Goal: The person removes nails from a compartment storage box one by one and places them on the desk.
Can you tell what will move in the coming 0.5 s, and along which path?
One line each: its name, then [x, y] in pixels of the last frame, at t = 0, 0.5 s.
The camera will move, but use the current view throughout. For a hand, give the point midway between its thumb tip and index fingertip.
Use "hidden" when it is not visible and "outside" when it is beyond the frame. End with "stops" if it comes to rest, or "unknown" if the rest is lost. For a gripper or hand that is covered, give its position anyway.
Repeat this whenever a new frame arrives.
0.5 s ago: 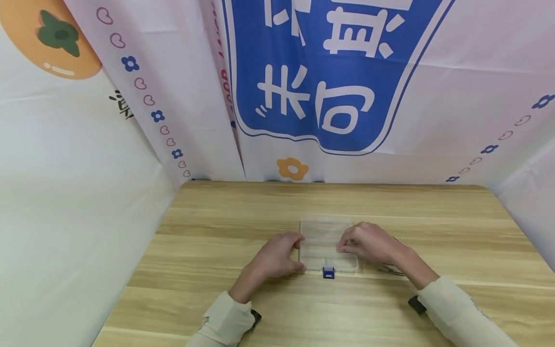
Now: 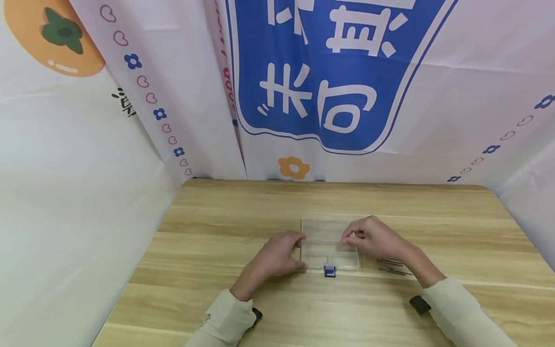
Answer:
small metal nail: [343, 243] [363, 247]
right hand: [335, 242] [357, 245]

